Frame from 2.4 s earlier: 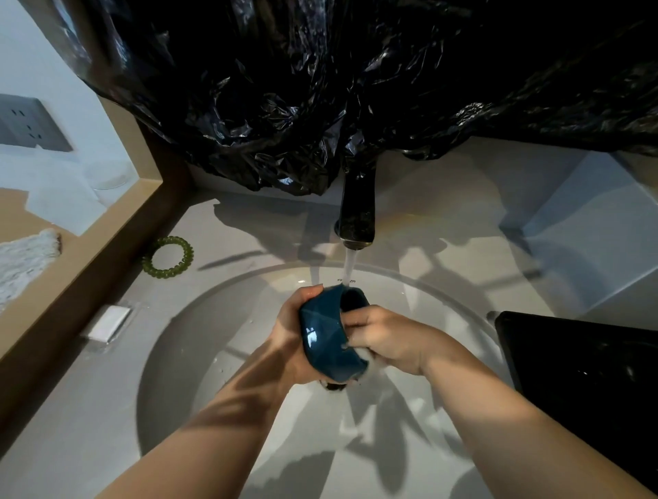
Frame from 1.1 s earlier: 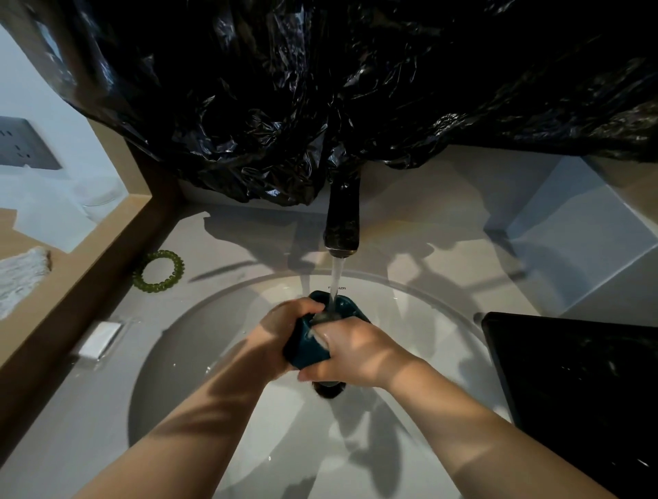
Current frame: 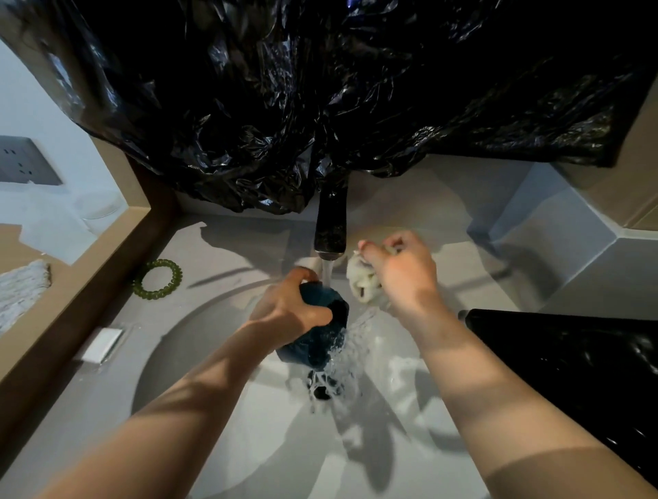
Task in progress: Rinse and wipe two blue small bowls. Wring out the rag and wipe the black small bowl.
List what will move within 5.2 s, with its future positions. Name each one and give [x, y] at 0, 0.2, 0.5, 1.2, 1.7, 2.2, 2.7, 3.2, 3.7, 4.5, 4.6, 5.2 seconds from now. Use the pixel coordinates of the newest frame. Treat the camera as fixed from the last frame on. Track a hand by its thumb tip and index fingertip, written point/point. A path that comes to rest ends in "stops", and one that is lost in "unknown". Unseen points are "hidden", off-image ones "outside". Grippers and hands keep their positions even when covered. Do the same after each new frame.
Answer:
blue faceted small bowl: [317, 329] [317, 318] [316, 305] [301, 371] [296, 380] [300, 395] [290, 382] [303, 372] [324, 316] [641, 334] outside outside
white dotted rag: [364, 276] [361, 239] [362, 261] [371, 387] [388, 410] [388, 440] [388, 439] [364, 400] [387, 327] outside outside outside
left hand: [325, 311]/[318, 278] [330, 317]/[325, 275] [324, 315]/[323, 267] [294, 393]/[315, 341] [291, 403]/[307, 347] [279, 455]/[310, 385] [284, 407]/[296, 350] [304, 399]/[298, 328] [330, 368]/[325, 296] outside/[651, 319] outside outside
right hand: [361, 236]/[374, 243] [351, 194]/[368, 145] [358, 218]/[372, 179] [370, 375]/[365, 361] [369, 370]/[374, 379] [366, 388]/[372, 395] [372, 390]/[377, 404] [330, 381]/[339, 362] [364, 319]/[371, 312] outside outside outside

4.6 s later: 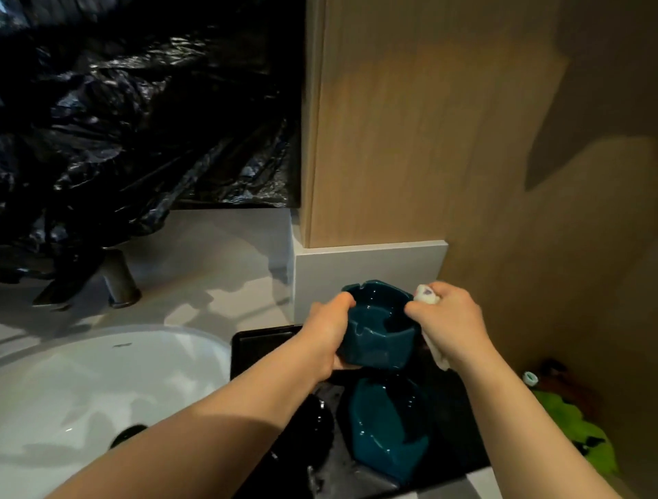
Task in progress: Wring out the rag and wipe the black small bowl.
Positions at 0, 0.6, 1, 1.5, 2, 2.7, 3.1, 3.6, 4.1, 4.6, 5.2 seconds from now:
blue faceted small bowl: [377, 325] [419, 362] [446, 347] stops
white dotted rag: [430, 321] [471, 366] [375, 329] [103, 391] [109, 395] [117, 399] [88, 378] [114, 400] [135, 419] [138, 428] [92, 385]
left hand: [355, 302]/[355, 311] [399, 335]/[399, 341] [369, 332]/[373, 319] [109, 423]/[121, 405] [82, 429]/[85, 411] [116, 388]/[129, 370] [88, 443]/[47, 436] [121, 412]/[111, 408] [121, 412]/[132, 405] [133, 416]/[141, 401] [96, 365]/[89, 370]
right hand: [406, 306]/[411, 308] [454, 349]/[458, 352] [374, 292]/[365, 286] [143, 406]/[110, 343] [106, 404]/[115, 376] [85, 442]/[89, 428] [118, 404]/[86, 371] [146, 387]/[151, 374] [127, 438]/[122, 443] [113, 458]/[116, 442] [105, 384]/[103, 362]

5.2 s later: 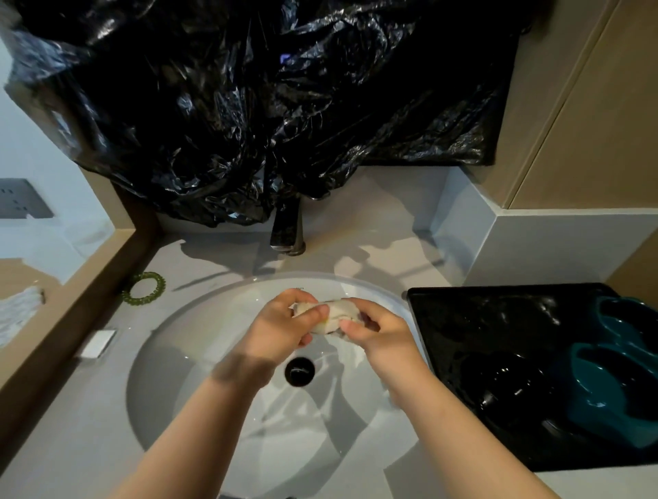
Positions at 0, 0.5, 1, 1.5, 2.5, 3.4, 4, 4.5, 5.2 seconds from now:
white dotted rag: [327, 317] [337, 288] [337, 255] [350, 259] [331, 266] [349, 269] [360, 282] [444, 310] [634, 403]
black small bowl: [506, 386] [506, 386] [506, 386] [506, 386] [506, 386] [506, 386] [506, 386] [506, 386] [517, 392]
left hand: [325, 300]/[320, 304] [326, 256]/[328, 259] [312, 227]/[314, 228] [360, 258]/[350, 238] [252, 213]/[266, 214] [286, 236]/[291, 237] [340, 244]/[349, 251] [406, 260]/[422, 265] [518, 373]/[516, 349]
right hand: [339, 317]/[334, 299] [351, 278]/[352, 275] [361, 224]/[370, 228] [350, 223]/[347, 210] [397, 225]/[404, 226] [405, 236]/[420, 235] [383, 253]/[383, 240] [489, 289]/[468, 292] [648, 375]/[646, 372]

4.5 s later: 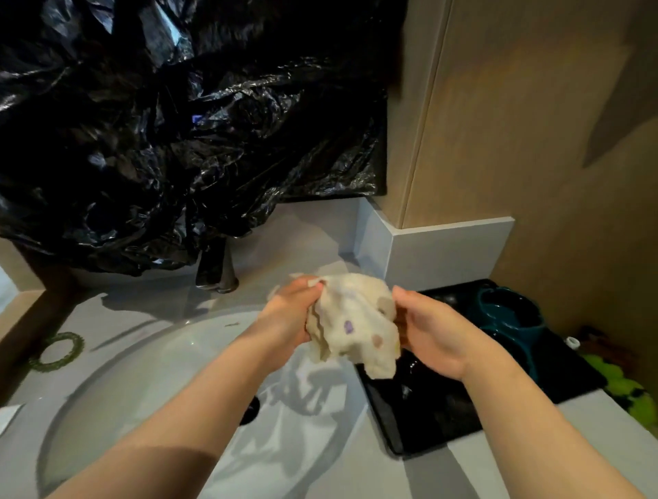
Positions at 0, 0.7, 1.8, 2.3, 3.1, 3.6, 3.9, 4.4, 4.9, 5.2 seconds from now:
white dotted rag: [353, 321] [499, 369] [318, 377] [313, 373] [281, 350] [279, 337] [272, 323] [304, 351] [295, 358] [284, 328]
black small bowl: [413, 376] [414, 379] [263, 353] [239, 354] [274, 370] [271, 368] [279, 363] [285, 333] [277, 329] [274, 347]
left hand: [321, 284]/[335, 286] [424, 364]/[422, 345] [261, 362]/[257, 369] [227, 346]/[236, 348] [280, 336]/[288, 348] [284, 338]/[293, 346] [286, 340]/[297, 339] [284, 327]/[294, 335] [273, 329]/[283, 331] [281, 309]/[291, 326]
right hand: [379, 297]/[365, 303] [504, 345]/[504, 344] [321, 349]/[320, 343] [312, 347]/[314, 344] [288, 318]/[267, 323] [274, 315]/[252, 310] [271, 311]/[250, 300] [281, 293]/[262, 311] [283, 294]/[262, 317] [275, 288]/[253, 290]

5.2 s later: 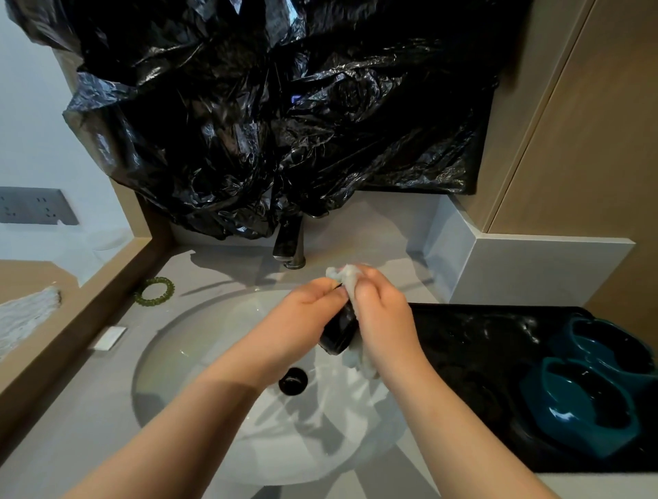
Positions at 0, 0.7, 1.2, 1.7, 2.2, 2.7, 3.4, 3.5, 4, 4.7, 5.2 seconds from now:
white dotted rag: [353, 309] [349, 299] [365, 297] [362, 321] [321, 256] [332, 283] [351, 315] [350, 272] [370, 286] [366, 313] [362, 263]
black small bowl: [339, 325] [335, 315] [348, 289] [351, 294] [326, 298] [322, 311] [338, 284] [336, 286] [355, 280] [354, 281] [353, 291]
left hand: [352, 290]/[359, 308] [338, 299]/[350, 308] [338, 289]/[345, 295] [348, 271]/[352, 296] [324, 262]/[338, 278] [325, 279]/[341, 294] [333, 272]/[352, 285] [335, 272]/[347, 286] [350, 254]/[352, 283] [344, 270]/[354, 281] [361, 277]/[363, 290]
right hand: [349, 268]/[329, 265] [330, 270]/[321, 271] [358, 247]/[341, 246] [347, 259]/[336, 268] [327, 235]/[309, 227] [321, 253]/[304, 257] [341, 249]/[325, 259] [344, 243]/[323, 241] [359, 238]/[341, 243] [350, 252]/[337, 255] [352, 242]/[337, 248]

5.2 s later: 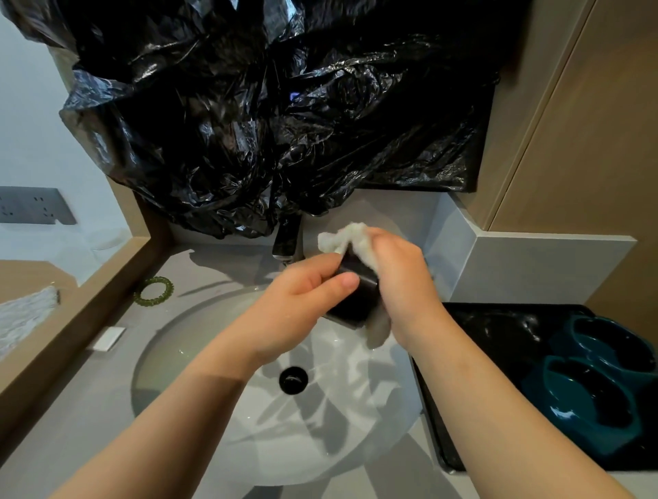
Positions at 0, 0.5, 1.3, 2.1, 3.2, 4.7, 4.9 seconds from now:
white dotted rag: [362, 262] [380, 322] [337, 300] [372, 345] [357, 270] [358, 321] [353, 321]
black small bowl: [353, 291] [376, 287] [332, 254] [353, 290] [334, 287] [333, 287] [336, 271]
left hand: [361, 277]/[363, 290] [378, 289]/[379, 299] [327, 237]/[343, 243] [344, 263]/[365, 274] [331, 254]/[348, 267] [330, 265]/[339, 251] [338, 285]/[342, 231]
right hand: [351, 241]/[336, 248] [372, 258]/[346, 260] [349, 255]/[338, 237] [383, 260]/[338, 273] [350, 257]/[334, 262] [341, 253]/[324, 277] [342, 251]/[325, 258]

